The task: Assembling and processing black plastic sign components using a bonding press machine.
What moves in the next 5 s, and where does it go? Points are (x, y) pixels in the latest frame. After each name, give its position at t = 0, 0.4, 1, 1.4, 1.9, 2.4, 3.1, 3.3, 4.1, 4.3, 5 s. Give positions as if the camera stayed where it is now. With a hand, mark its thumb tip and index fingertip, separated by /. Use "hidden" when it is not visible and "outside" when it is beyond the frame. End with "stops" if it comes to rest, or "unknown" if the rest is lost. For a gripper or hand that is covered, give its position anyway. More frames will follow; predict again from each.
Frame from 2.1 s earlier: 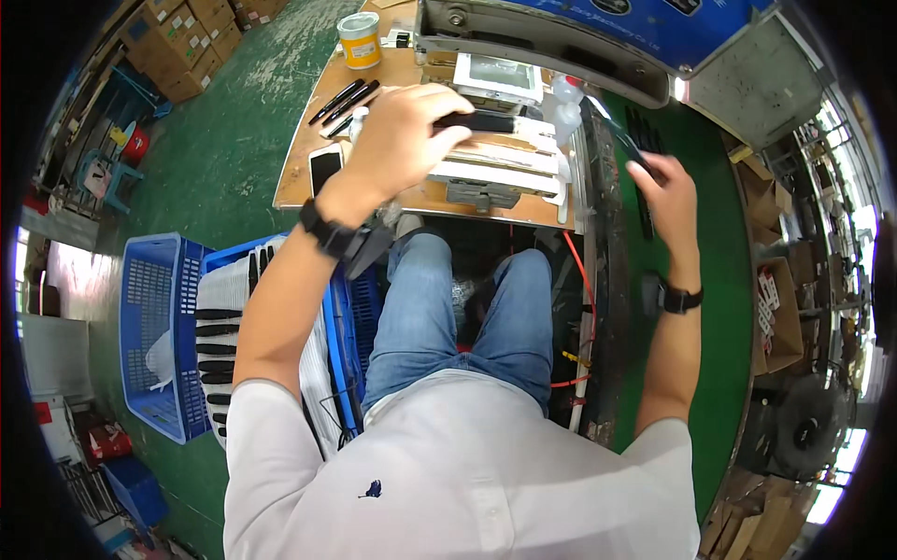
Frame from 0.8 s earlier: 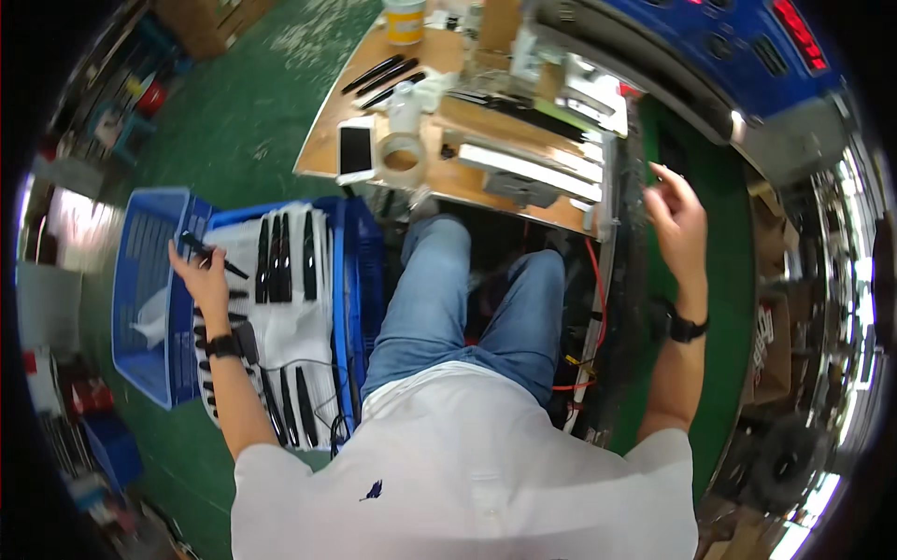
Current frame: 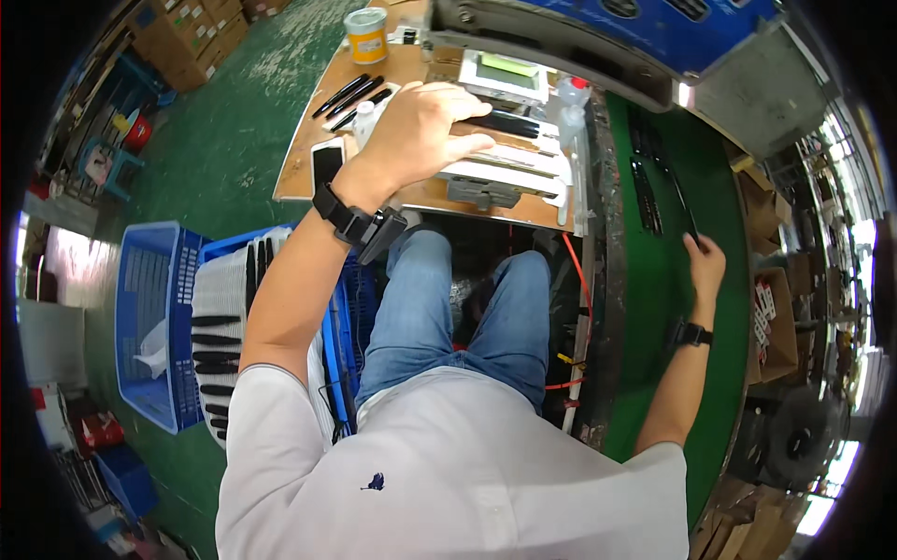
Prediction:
glossy black plastic strip: (683, 207) (664, 205) hidden hidden hidden hidden hidden hidden hidden hidden hidden
glossy black plastic strip: (484, 120) (486, 113) (486, 113) (475, 116) (662, 182) (670, 210) hidden hidden hidden hidden hidden
glossy black plastic strip: (219, 321) (219, 321) (206, 312) (196, 224) (482, 118) (472, 115) (472, 115) (472, 115) (676, 257) (660, 250) hidden
glossy black plastic strip: (217, 340) (217, 340) (217, 340) (217, 340) (217, 340) (217, 340) (210, 329) (203, 297) (488, 118) stops
left hand: (482, 139)/(486, 102) (215, 256)/(195, 250) (212, 310)/(177, 303) (210, 235)/(197, 218) (474, 131)/(486, 103) (289, 217)/(273, 193) (211, 325)/(182, 316) (207, 284)/(187, 267) (479, 140)/(481, 109) (333, 192)/(317, 161) (216, 342)/(184, 333)
right hand: (686, 234)/(696, 235) (674, 239)/(680, 233) (652, 204)/(653, 187) (531, 136)/(534, 111) (670, 213)/(675, 206) (683, 242)/(685, 236) (630, 179)/(628, 159) (559, 148)/(559, 126) (676, 284)/(683, 285) (660, 282)/(671, 277) (579, 170)/(585, 149)

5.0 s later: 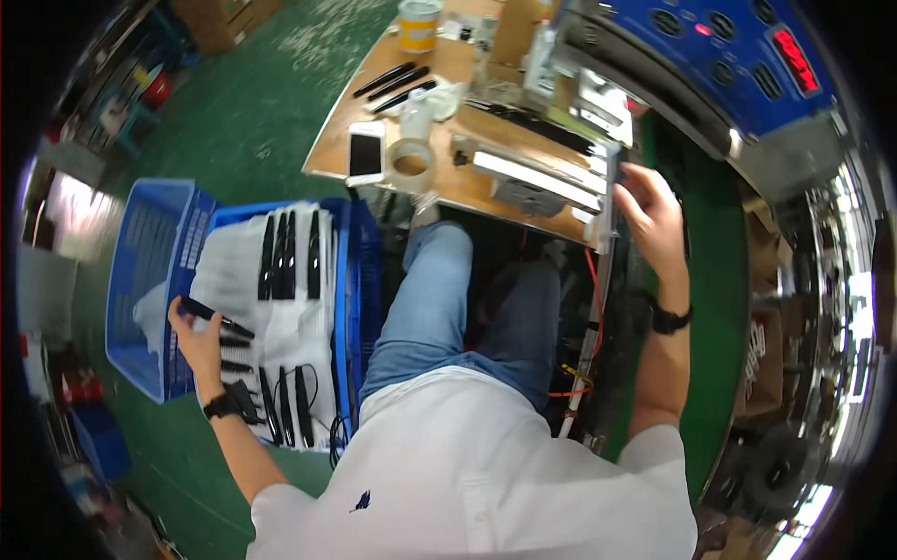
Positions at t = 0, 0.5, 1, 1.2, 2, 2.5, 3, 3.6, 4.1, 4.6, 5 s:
glossy black plastic strip: (540, 127) (589, 124) (685, 293) (674, 278) hidden hidden hidden hidden hidden hidden hidden
glossy black plastic strip: (216, 318) (395, 124) (542, 128) (542, 128) (542, 128) (626, 148) (686, 287) (680, 241) hidden hidden hidden
glossy black plastic strip: (228, 343) (228, 343) (228, 343) (228, 343) (219, 308) (500, 124) (542, 121) (542, 121) (532, 124) (672, 200) (689, 278)
glossy black plastic strip: hidden (223, 365) (223, 365) (223, 365) (223, 365) (223, 365) (223, 365) (225, 363) (221, 247) (545, 129) (537, 122)
left hand: (220, 313)/(186, 299) (393, 146)/(396, 112) (516, 171)/(522, 133) (336, 206)/(317, 177) (227, 298)/(197, 277) (490, 133)/(504, 100) (467, 168)/(464, 134) (229, 359)/(195, 359) (235, 253)/(215, 231) (538, 142)/(555, 112) (411, 204)/(399, 167)
right hand: (618, 192)/(625, 173) (622, 173)/(629, 155) (685, 316)/(692, 317) (675, 304)/(684, 299) (611, 183)/(614, 159) (649, 194)/(656, 180) (685, 316)/(692, 313) (685, 258)/(693, 242) (593, 161)/(595, 141) (685, 242)/(690, 236) (692, 306)/(698, 306)

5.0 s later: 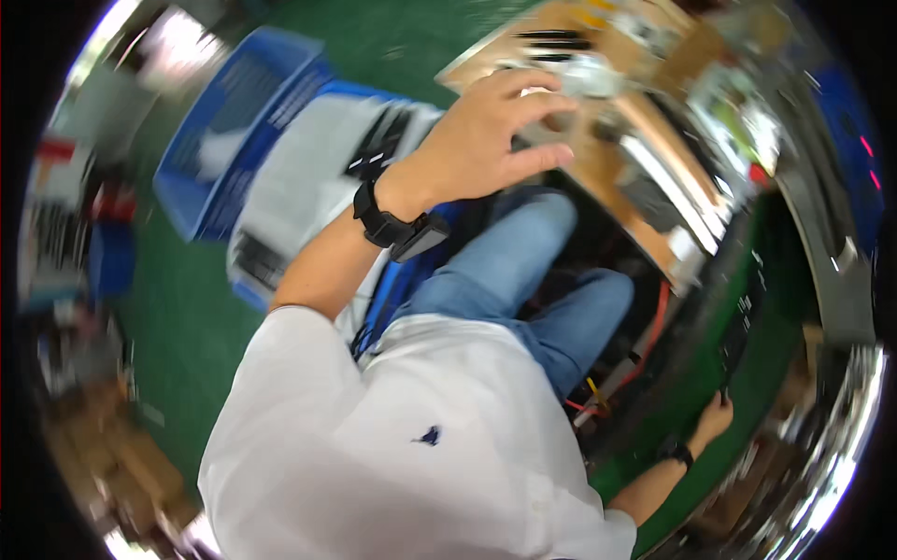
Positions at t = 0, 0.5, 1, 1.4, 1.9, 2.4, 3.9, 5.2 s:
glossy black plastic strip: (690, 144) (690, 144) (690, 144) (685, 140) (758, 373) (748, 338) hidden hidden
glossy black plastic strip: hidden (266, 275) (203, 236) (592, 84) (685, 138) (685, 138) (703, 376) hidden
glossy black plastic strip: (265, 247) (265, 247) (265, 247) (265, 247) (265, 247) (270, 248) (694, 148) (697, 141)
glossy black plastic strip: (261, 260) (261, 260) (261, 260) (261, 260) (261, 260) (261, 260) (261, 260) (368, 77)
left hand: (556, 149)/(560, 110) (247, 263)/(247, 277) (218, 232)/(220, 232) (583, 98)/(588, 66) (680, 168)/(690, 139) (250, 226)/(238, 239) (621, 153)/(626, 117) (362, 96)/(355, 84)
right hand: (720, 391)/(725, 394) (754, 341)/(766, 331) (740, 228)/(751, 210) (714, 191)/(726, 177) (744, 389)/(745, 395) (748, 365)/(759, 363) (684, 397)/(693, 401) (714, 188)/(727, 176)

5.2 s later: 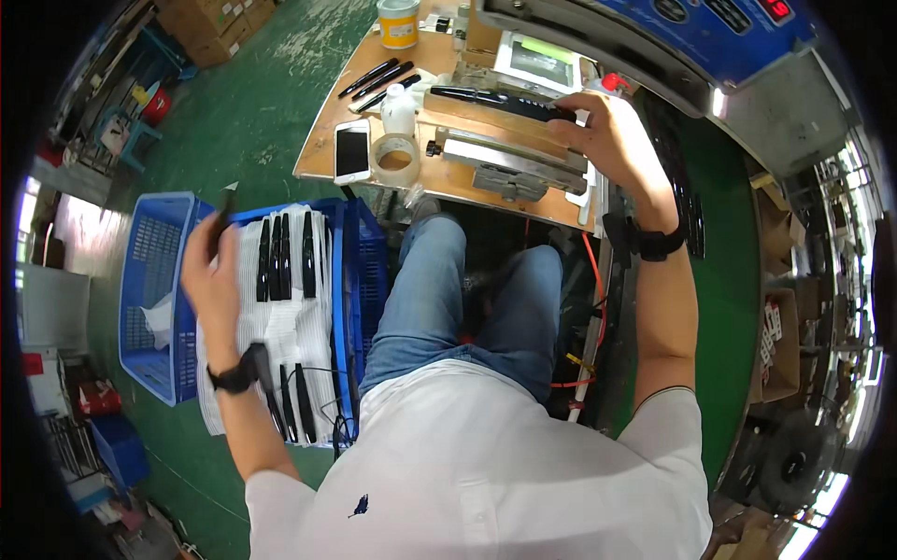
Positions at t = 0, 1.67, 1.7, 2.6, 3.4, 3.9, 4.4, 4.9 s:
glossy black plastic strip: (220, 224) (504, 106) (504, 106) (701, 270) hidden hidden hidden hidden
glossy black plastic strip: (271, 402) (221, 373) (222, 370) (496, 104) (535, 94) (535, 94) (505, 105) (708, 257)
glossy black plastic strip: (287, 403) (287, 403) (287, 403) (287, 403) (287, 403) (260, 387) (286, 193) (516, 110)
left hand: (229, 237)/(221, 227) (245, 392)/(238, 383) (235, 383)/(227, 369) (495, 112)/(494, 89) (268, 378)/(258, 380) (265, 402)/(262, 397) (285, 226)/(273, 196) (509, 117)/(510, 94)
right hand: (560, 128)/(570, 107) (656, 219)/(656, 199) (644, 209)/(644, 187) (700, 301)/(709, 295) (704, 267)/(712, 251) (646, 204)/(644, 185) (560, 125)/(566, 102) (709, 281)/(718, 278)

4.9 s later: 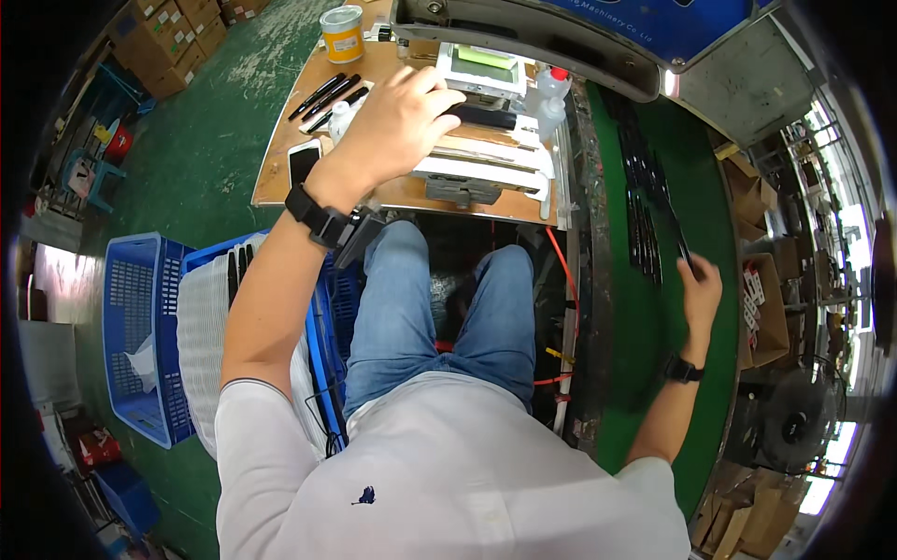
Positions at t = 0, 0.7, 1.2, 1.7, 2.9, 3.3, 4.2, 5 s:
glossy black plastic strip: (462, 113) (460, 98) (460, 98) (451, 109) (668, 229) hidden hidden hidden
glossy black plastic strip: (293, 426) (292, 424) (288, 420) (227, 319) (467, 105) (467, 105) (556, 132) (648, 275)
glossy black plastic strip: (235, 289) (235, 289) (235, 289) (235, 289) (235, 289) (228, 282) (380, 100) (421, 118)
left hand: (454, 122)/(453, 98) (287, 421)/(273, 422) (296, 435)/(282, 436) (208, 331)/(200, 290) (239, 272)/(236, 272) (239, 298)/(231, 302) (373, 137)/(371, 107) (239, 238)/(233, 237)
right hand: (681, 260)/(690, 255) (683, 245)/(691, 226) (611, 190)/(609, 169) (502, 126)/(509, 98) (679, 262)/(685, 253) (676, 258)/(681, 245) (600, 171)/(608, 149) (646, 298)/(659, 291)

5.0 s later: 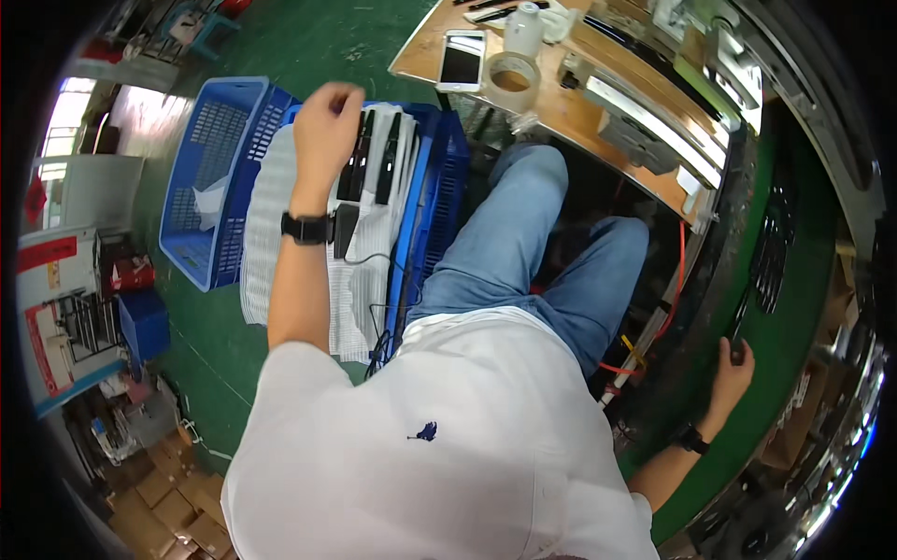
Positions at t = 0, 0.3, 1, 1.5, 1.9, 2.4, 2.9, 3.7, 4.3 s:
glossy black plastic strip: (642, 53) (642, 53) (663, 69) (777, 213) (743, 338) (742, 305) hidden hidden hidden
glossy black plastic strip: (352, 157) (350, 146) (297, 122) (647, 48) (660, 69) stops
glossy black plastic strip: (363, 157) (363, 157) (363, 157) (363, 153) (363, 150) (363, 147) (437, 160) (405, 180) (382, 195)
white foam sheet: (287, 238) (287, 238) (287, 238) (287, 238) (287, 238) (287, 238) (322, 198) (318, 211) (318, 211)
left hand: (368, 99)/(360, 96) (352, 160)/(343, 161) (303, 127)/(308, 107) (626, 52)/(639, 25) (627, 80)/(639, 46) (389, 163)/(375, 166) (380, 143)/(377, 132) (392, 217)/(397, 208) (371, 209)/(369, 194)
right hand: (729, 340)/(741, 340) (747, 283)/(757, 274) (701, 112)/(714, 90) (771, 255)/(782, 247) (731, 358)/(741, 359) (749, 344)/(763, 331) (739, 211)/(746, 185) (731, 147)/(743, 122) (713, 121)/(717, 102)

